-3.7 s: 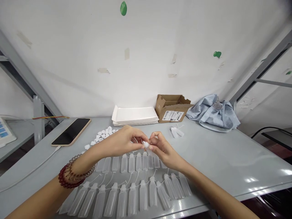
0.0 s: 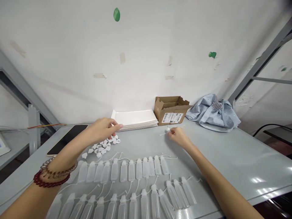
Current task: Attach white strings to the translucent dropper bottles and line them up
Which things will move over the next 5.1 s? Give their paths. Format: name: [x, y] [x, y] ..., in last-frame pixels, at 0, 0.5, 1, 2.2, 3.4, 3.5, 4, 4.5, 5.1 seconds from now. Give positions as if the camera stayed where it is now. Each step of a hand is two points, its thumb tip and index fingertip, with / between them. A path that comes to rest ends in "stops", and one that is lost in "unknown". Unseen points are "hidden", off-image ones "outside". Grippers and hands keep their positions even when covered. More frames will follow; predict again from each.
translucent dropper bottle with string: [165, 165] [165, 165] [164, 165] [153, 143] [153, 152] [152, 154] [152, 148] [154, 151] [159, 160]
small white bottle cap: hidden [118, 140] hidden [142, 138] [147, 151] [146, 151] [147, 147] [148, 148] [152, 158]
left hand: [124, 126]/[118, 132] [116, 141]/[118, 140] [122, 141]/[116, 144] [145, 139]/[144, 141] [149, 152]/[149, 156] [148, 154]/[148, 157] [149, 145]/[141, 156] [151, 150]/[144, 159] [154, 160]/[136, 167]
right hand: [170, 133]/[171, 137] [162, 140]/[163, 142] [163, 163]/[164, 156] [154, 146]/[149, 140] [151, 150]/[148, 145] [151, 152]/[146, 149] [156, 151]/[153, 152] [152, 151]/[158, 150] [156, 160]/[163, 160]

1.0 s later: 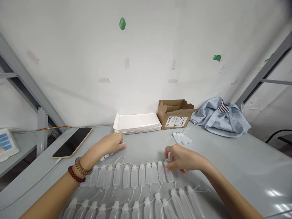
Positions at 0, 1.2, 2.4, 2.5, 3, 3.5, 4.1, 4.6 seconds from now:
translucent dropper bottle with string: [169, 172] [157, 148] [157, 158] [156, 161] [156, 154] [158, 157] [163, 168] [160, 163]
small white bottle cap: hidden [145, 142] [151, 156] [150, 157] [151, 152] [152, 154] [155, 165] [155, 161]
left hand: [125, 145]/[119, 148] [149, 144]/[147, 146] [152, 158]/[153, 162] [151, 159]/[152, 163] [153, 150]/[144, 161] [154, 155]/[147, 165] [158, 166]/[139, 174] [156, 157]/[141, 169]
right hand: [167, 170]/[168, 162] [157, 151]/[152, 145] [154, 155]/[151, 150] [155, 158]/[149, 154] [159, 156]/[157, 158] [156, 156]/[161, 155] [160, 167]/[167, 167] [160, 160]/[167, 160]

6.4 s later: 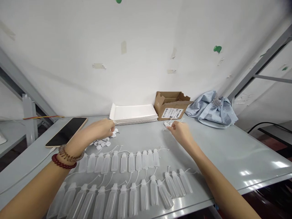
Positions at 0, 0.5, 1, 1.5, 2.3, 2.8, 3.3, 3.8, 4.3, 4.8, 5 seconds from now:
translucent dropper bottle with string: [156, 158] [157, 157] [157, 158] [158, 157] [154, 144] [153, 141] [154, 142] [154, 144] [154, 143] [156, 147] [155, 150]
small white bottle cap: hidden hidden hidden hidden [138, 139] [146, 139] [148, 140] [149, 143] [149, 142] [148, 143] [148, 144]
left hand: [110, 133]/[111, 134] [113, 137]/[112, 137] [114, 138]/[112, 138] [112, 137]/[112, 138] [137, 141]/[139, 140] [147, 139]/[147, 144] [149, 141]/[147, 146] [150, 139]/[144, 142] [150, 138]/[140, 146] [150, 143]/[141, 153] [147, 142]/[141, 151]
right hand: [167, 127]/[170, 130] [154, 153]/[159, 152] [154, 157]/[156, 150] [157, 155]/[157, 155] [155, 146]/[153, 143] [154, 144]/[148, 139] [153, 143]/[149, 139] [152, 140]/[154, 135] [152, 142]/[154, 139] [153, 141]/[155, 138] [153, 143]/[153, 141]

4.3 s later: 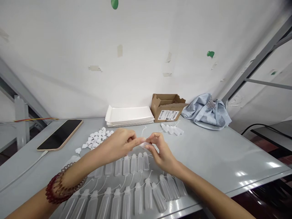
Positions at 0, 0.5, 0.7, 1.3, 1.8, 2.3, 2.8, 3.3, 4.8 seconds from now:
translucent dropper bottle with string: [147, 146] [149, 150] [149, 153] [148, 149] [161, 129] stops
translucent dropper bottle with string: [146, 162] [146, 162] [146, 162] [146, 162] [146, 162] [146, 162] [145, 161] [146, 162] [146, 139]
small white bottle cap: [143, 144] [142, 146] [142, 147] [141, 146] [158, 127] stops
small white bottle cap: hidden hidden hidden hidden hidden [110, 133] hidden hidden [140, 131]
left hand: [144, 141]/[135, 149] [144, 145]/[136, 155] [141, 145]/[135, 154] [143, 145]/[139, 153] [122, 126]/[123, 116] [106, 135]/[110, 134] [106, 139]/[108, 139] [107, 140]/[108, 139] [142, 129]/[143, 129]
right hand: [147, 145]/[149, 141] [147, 144]/[150, 141] [147, 146]/[148, 143] [145, 152]/[144, 155] [160, 130]/[160, 128] [158, 133]/[159, 134] [144, 167]/[145, 153] [145, 174]/[143, 152] [148, 148]/[144, 128]

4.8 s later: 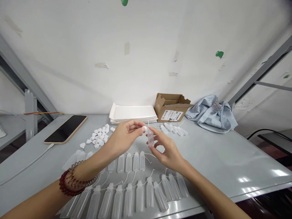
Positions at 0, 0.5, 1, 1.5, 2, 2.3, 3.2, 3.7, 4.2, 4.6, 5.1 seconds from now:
translucent dropper bottle with string: [151, 137] [150, 138] [151, 139] [151, 143] [150, 143] [150, 143] [152, 140] [151, 143] [151, 141] [162, 129] [163, 130]
small white bottle cap: [144, 129] [146, 130] [146, 135] [147, 139] [143, 138] [146, 139] [146, 136] [145, 140] [145, 138] [158, 127] [159, 127]
left hand: [146, 128]/[147, 128] [146, 128]/[147, 128] [147, 130]/[148, 134] [148, 136]/[143, 140] [145, 140]/[146, 135] [147, 138]/[141, 146] [148, 133]/[141, 141] [147, 140]/[137, 150] [145, 135]/[142, 139] [121, 128]/[119, 134] [104, 146]/[109, 145]
right hand: [151, 147]/[149, 127] [151, 146]/[147, 129] [152, 145]/[147, 133] [150, 147]/[145, 141] [149, 147]/[148, 154] [150, 146]/[148, 152] [150, 144]/[146, 145] [153, 141]/[148, 149] [148, 142]/[147, 143] [161, 130]/[161, 128] [166, 130]/[165, 132]

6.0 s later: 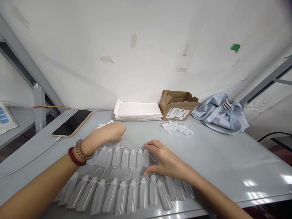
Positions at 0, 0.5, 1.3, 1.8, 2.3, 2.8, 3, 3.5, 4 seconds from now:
translucent dropper bottle with string: [146, 158] [147, 153] [147, 150] [150, 147] [149, 148] [154, 144] [156, 142] [157, 150] [157, 150]
small white bottle cap: hidden [126, 131] [145, 134] [147, 135] [145, 136] [147, 139] [151, 137] [152, 140] [152, 145]
left hand: [118, 137]/[119, 138] [125, 133]/[125, 135] [147, 135]/[147, 136] [147, 132]/[150, 135] [148, 134]/[148, 138] [151, 136]/[148, 138] [155, 135]/[152, 136] [154, 142]/[157, 137] [155, 140]/[152, 146]
right hand: [143, 177]/[142, 149] [145, 162]/[143, 144] [146, 162]/[146, 141] [149, 158]/[149, 138] [149, 158]/[146, 141] [152, 149]/[148, 137] [153, 146]/[148, 141] [159, 145]/[152, 156] [155, 143]/[151, 156]

